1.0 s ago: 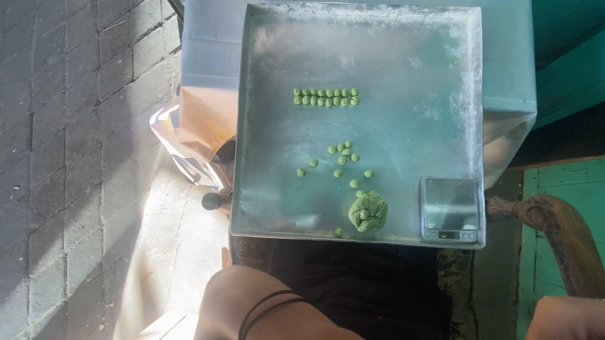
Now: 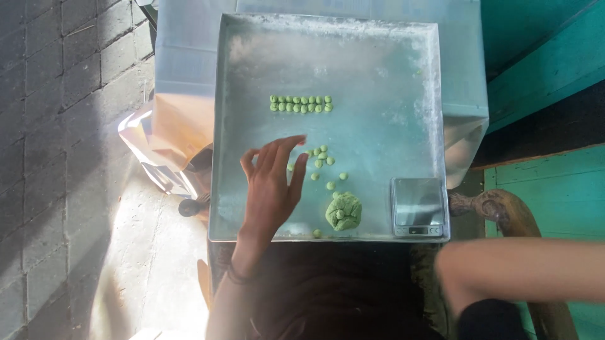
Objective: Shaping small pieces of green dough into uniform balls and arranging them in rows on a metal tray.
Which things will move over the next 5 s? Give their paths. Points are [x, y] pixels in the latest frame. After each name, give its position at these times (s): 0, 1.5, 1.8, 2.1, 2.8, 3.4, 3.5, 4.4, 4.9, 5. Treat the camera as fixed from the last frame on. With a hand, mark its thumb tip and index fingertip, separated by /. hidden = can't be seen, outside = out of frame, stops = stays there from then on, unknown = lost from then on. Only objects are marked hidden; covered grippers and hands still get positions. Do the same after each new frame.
small green dough ball: [290, 168] hidden [312, 125] [338, 102] [335, 100] stops
small green dough ball: [317, 151] [317, 151] [317, 151] [317, 151] [317, 151] [317, 151] [317, 151] [323, 144] [327, 140] [337, 125]
small green dough ball: [323, 148] [323, 148] [323, 148] [323, 148] [323, 148] [323, 148] [323, 148] [333, 138] [338, 133] [339, 132]
left hand: [303, 160]/[303, 140] [283, 177]/[276, 164] [293, 145]/[292, 135] [330, 115]/[329, 94] [328, 115]/[329, 98] [327, 116]/[329, 95] [324, 114]/[328, 91] [305, 168]/[304, 156] stops

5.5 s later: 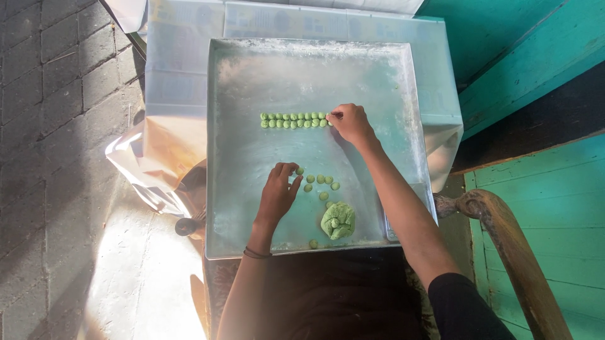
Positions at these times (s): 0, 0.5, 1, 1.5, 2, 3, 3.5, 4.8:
small green dough ball: [320, 178] [320, 178] [320, 178] [320, 178] [320, 178] [324, 174] [342, 112] [336, 115]
small green dough ball: [329, 179] [329, 179] [329, 179] [329, 179] hidden hidden hidden [338, 121]
right hand: [327, 116]/[331, 114] [337, 121]/[330, 111] [335, 119]/[329, 111] [337, 125]/[335, 114] [322, 184]/[319, 174] [325, 178]/[326, 172] [343, 116]/[346, 112] [342, 127]/[339, 106]

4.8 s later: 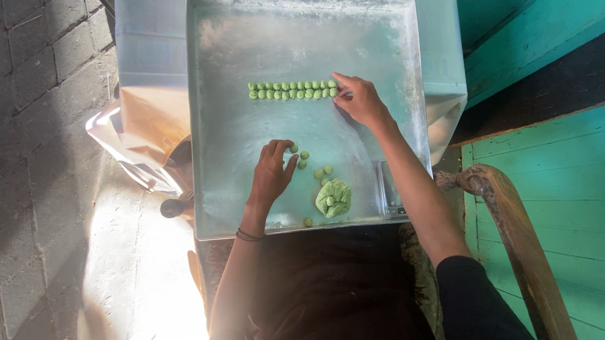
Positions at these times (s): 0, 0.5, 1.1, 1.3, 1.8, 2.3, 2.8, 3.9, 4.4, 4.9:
small green dough ball: [304, 155] [304, 155] [304, 155] [304, 155] [304, 155] [304, 155] [304, 155] [331, 151] [340, 93] [334, 91]
small green dough ball: [302, 164] [302, 164] [302, 164] [302, 164] [302, 164] [302, 164] [302, 164] [334, 158] [342, 99] [339, 97]
right hand: [338, 98]/[334, 75] [339, 104]/[339, 83] [338, 97]/[334, 80] [337, 96]/[334, 79] [334, 96]/[335, 77] [334, 95]/[334, 78] [334, 98]/[340, 75] [326, 161]/[326, 149] [337, 101]/[339, 88] [335, 100]/[338, 86]

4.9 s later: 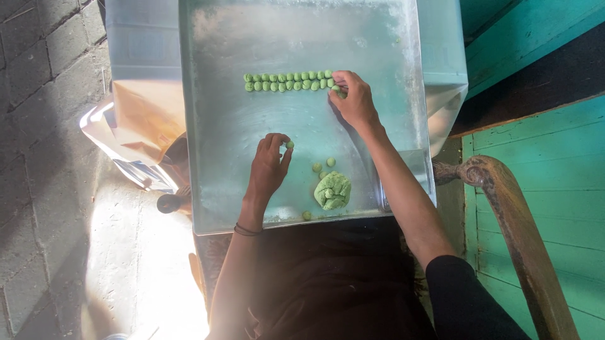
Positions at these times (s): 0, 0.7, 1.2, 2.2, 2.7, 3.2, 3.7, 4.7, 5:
small green dough ball: [289, 144] [289, 144] [290, 142] hidden hidden hidden [247, 70] [243, 71] [242, 66]
small green dough ball: hidden hidden [375, 120] [277, 62] [261, 62] stops
small green dough ball: [336, 88] [361, 111] [366, 118] [260, 74] [255, 72] [250, 70] stops
left hand: [289, 152]/[286, 143] [289, 151]/[286, 143] [289, 147]/[287, 139] [246, 75]/[248, 69] [251, 76]/[248, 66] [247, 72]/[245, 66] [252, 75]/[251, 65] [250, 73]/[251, 67] [252, 87]/[250, 76]
right hand: [331, 91]/[335, 77] [355, 112]/[357, 107] [360, 118]/[365, 114] [264, 68]/[266, 61] [245, 67]/[251, 60] [251, 72]/[254, 64] [252, 68]/[253, 62] [273, 66]/[265, 60] [294, 111]/[287, 108]

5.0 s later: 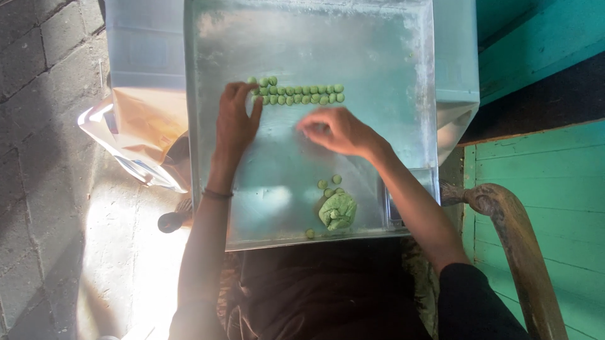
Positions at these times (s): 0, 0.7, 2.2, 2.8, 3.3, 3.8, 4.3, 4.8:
small green dough ball: [310, 233] hidden [283, 77] stops
bunch of green dough balls: [330, 186] [340, 183] [346, 186] [353, 180] [353, 174] [355, 165] stops
left hand: [261, 102]/[260, 91] [320, 205]/[335, 190] [282, 79]/[289, 70] [280, 83]/[286, 79] [279, 95]/[280, 84] [268, 113]/[264, 105] [266, 110]/[266, 100] [266, 106]/[268, 98]
right hand: [305, 132]/[298, 127] [339, 190]/[330, 182] [349, 194]/[340, 188] [349, 189]/[343, 181] [352, 180]/[349, 168] [350, 170]/[349, 157] stops

